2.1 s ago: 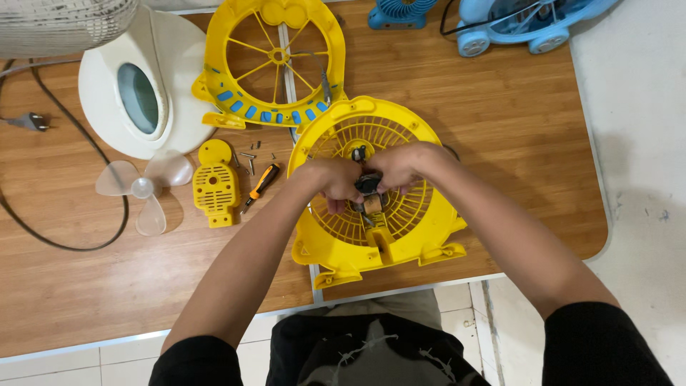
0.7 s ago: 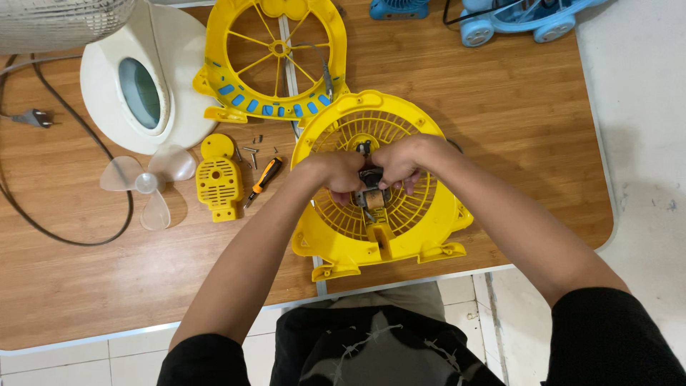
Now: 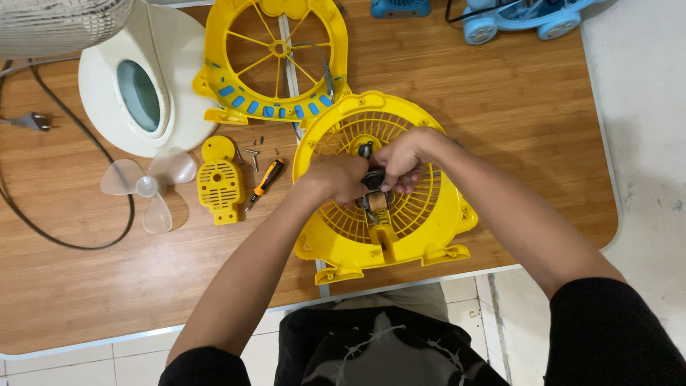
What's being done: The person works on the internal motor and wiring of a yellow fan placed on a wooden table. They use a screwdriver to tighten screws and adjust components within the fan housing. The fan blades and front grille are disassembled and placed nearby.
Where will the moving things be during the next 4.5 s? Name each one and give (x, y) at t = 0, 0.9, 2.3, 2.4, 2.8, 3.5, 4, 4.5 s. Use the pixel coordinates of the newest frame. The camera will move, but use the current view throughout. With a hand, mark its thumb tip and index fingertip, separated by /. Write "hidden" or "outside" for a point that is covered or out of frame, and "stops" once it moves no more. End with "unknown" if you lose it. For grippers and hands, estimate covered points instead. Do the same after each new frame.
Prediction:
black motor bracket: (373, 179) (374, 184) hidden hidden (371, 163) (369, 167) (364, 167) (362, 165)
left hand: (361, 195)/(358, 185) (370, 199)/(364, 187) (375, 196)/(373, 193) (373, 193)/(372, 190) (360, 168)/(359, 162) (358, 171)/(355, 165) stops
right hand: (385, 190)/(377, 185) (385, 198)/(388, 194) (387, 199)/(387, 196) (388, 197)/(384, 191) (389, 191)/(385, 183) (379, 178)/(385, 170) (384, 193)/(382, 185) (381, 185)/(382, 176)

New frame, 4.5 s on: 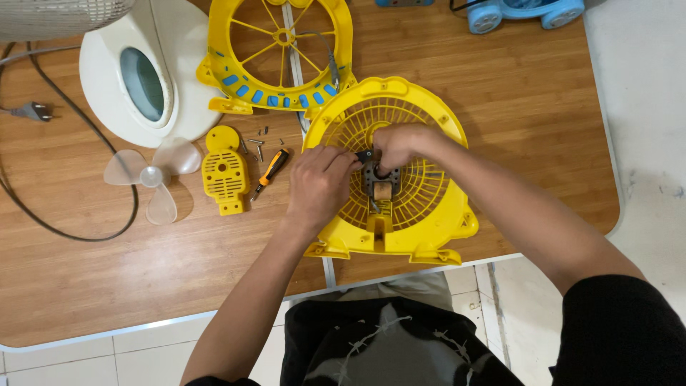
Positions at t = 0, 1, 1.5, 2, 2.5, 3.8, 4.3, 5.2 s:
black motor bracket: (364, 157) (379, 165) (389, 166) (392, 168) (386, 168) (377, 170) stops
left hand: (357, 163)/(353, 160) (371, 168)/(367, 166) (381, 185)/(384, 175) (381, 181)/(382, 177) (384, 179)/(381, 155) (383, 185)/(375, 173) (375, 187)/(378, 168) (375, 181)/(368, 165)
right hand: (383, 176)/(384, 167) (392, 166)/(388, 164) (395, 164)/(388, 163) (396, 163)/(386, 163) (396, 163)/(391, 163) (392, 182)/(383, 176) stops

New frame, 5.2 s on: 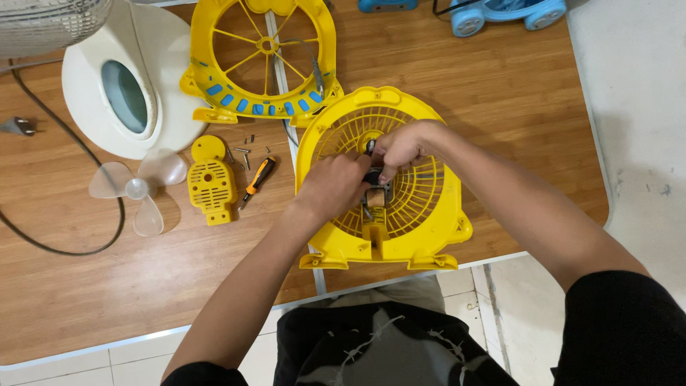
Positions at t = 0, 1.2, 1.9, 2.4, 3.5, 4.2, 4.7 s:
left hand: (368, 187)/(360, 171) (361, 180)/(367, 165) (365, 188)/(368, 168) (367, 194)/(364, 185) (369, 195)/(370, 176) (369, 202)/(372, 179) (375, 201)/(376, 180)
right hand: (383, 185)/(379, 179) (393, 187)/(382, 179) (390, 188)/(379, 177) (388, 182)/(384, 175) (398, 177)/(382, 169) (398, 175)/(388, 169) (393, 200)/(394, 177)

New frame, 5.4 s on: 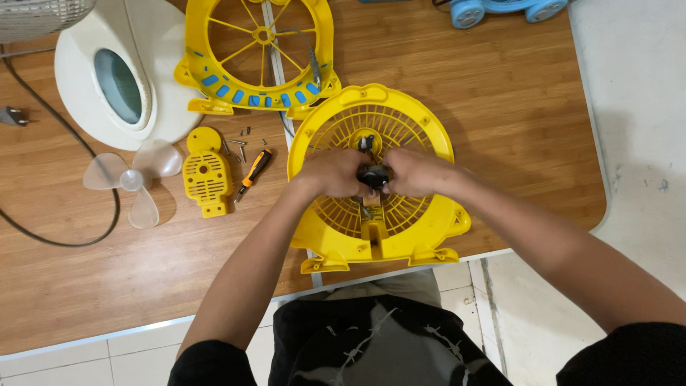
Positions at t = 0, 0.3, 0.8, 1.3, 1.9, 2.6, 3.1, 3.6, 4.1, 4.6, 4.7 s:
left hand: (371, 200)/(370, 175) (364, 197)/(368, 173) (368, 187)/(362, 174) (363, 186)/(357, 171) (365, 191)/(361, 174) (363, 192)/(361, 171) (345, 190)/(370, 166) (347, 191)/(369, 165) (346, 185)/(365, 166) (355, 197)/(367, 172) (359, 198)/(371, 170)
right hand: (386, 192)/(393, 178) (385, 188)/(388, 176) (383, 180)/(386, 169) (380, 180)/(382, 171) (382, 184)/(385, 176) (383, 189)/(387, 175) (389, 191)/(385, 173) (386, 197)/(383, 172) (381, 188)/(385, 173) (384, 189)/(387, 163) (386, 187)/(390, 165)

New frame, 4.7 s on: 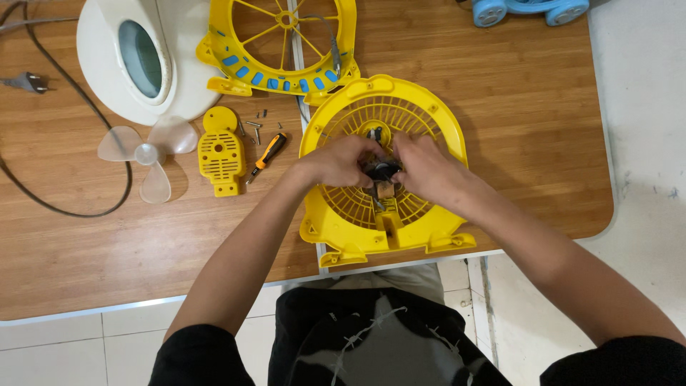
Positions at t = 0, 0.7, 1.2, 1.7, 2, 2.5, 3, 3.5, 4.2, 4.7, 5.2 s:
left hand: (369, 187)/(382, 161) (379, 192)/(392, 165) (383, 195)/(387, 171) (379, 197)/(386, 165) (376, 201)/(385, 167) (369, 197)/(364, 173) (369, 196)/(362, 172) (369, 189)/(361, 175) (367, 181)/(363, 173) (361, 171)/(354, 166) (361, 170)/(356, 159)
right hand: (397, 178)/(403, 157) (400, 180)/(400, 172) (396, 182)/(401, 160) (396, 191)/(396, 172) (397, 197)/(395, 169) (396, 195)/(395, 171) (396, 195)/(393, 169) (397, 189)/(396, 173) (396, 181)/(394, 162) (387, 174)/(386, 165) (386, 171)/(386, 163)

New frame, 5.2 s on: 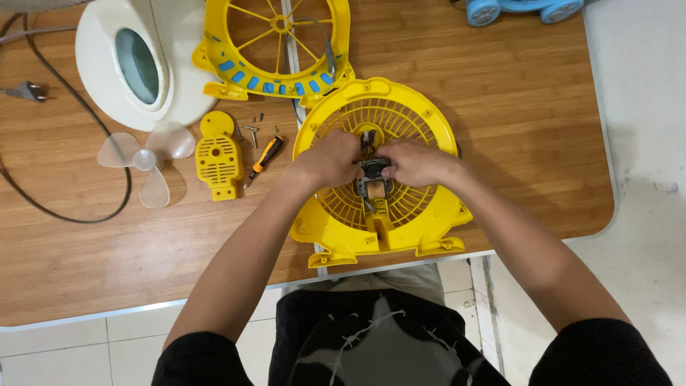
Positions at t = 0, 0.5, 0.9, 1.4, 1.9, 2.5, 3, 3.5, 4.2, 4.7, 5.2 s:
fan motor with copper coil: (374, 184) (374, 183) (377, 180) (373, 185) (366, 190) (356, 196) hidden hidden hidden hidden hidden
black motor bracket: (373, 167) (372, 165) (375, 161) (372, 167) (363, 172) (351, 180) hidden hidden hidden hidden hidden
orange and black screwdriver: (265, 160) (265, 160) (265, 160) (265, 160) (278, 150) (303, 125) (407, 131) (400, 138) stops
left hand: (359, 175)/(354, 163) (357, 179)/(357, 165) (357, 175)/(357, 160) (354, 170)/(361, 152) (266, 173)/(259, 152) (291, 158)/(280, 114) (407, 156)/(423, 125) (404, 157)/(422, 130) (423, 145)/(411, 124) (413, 141)/(423, 126) (422, 143)/(421, 131)
right hand: (383, 175)/(384, 167) (385, 172)/(381, 163) (387, 167)/(383, 159) (390, 170)/(379, 147) (325, 161)/(312, 141) (348, 162)/(339, 137) (411, 149)/(411, 127) (413, 154)/(411, 129) (411, 148)/(407, 128) (412, 150)/(409, 142) (410, 153)/(402, 134)

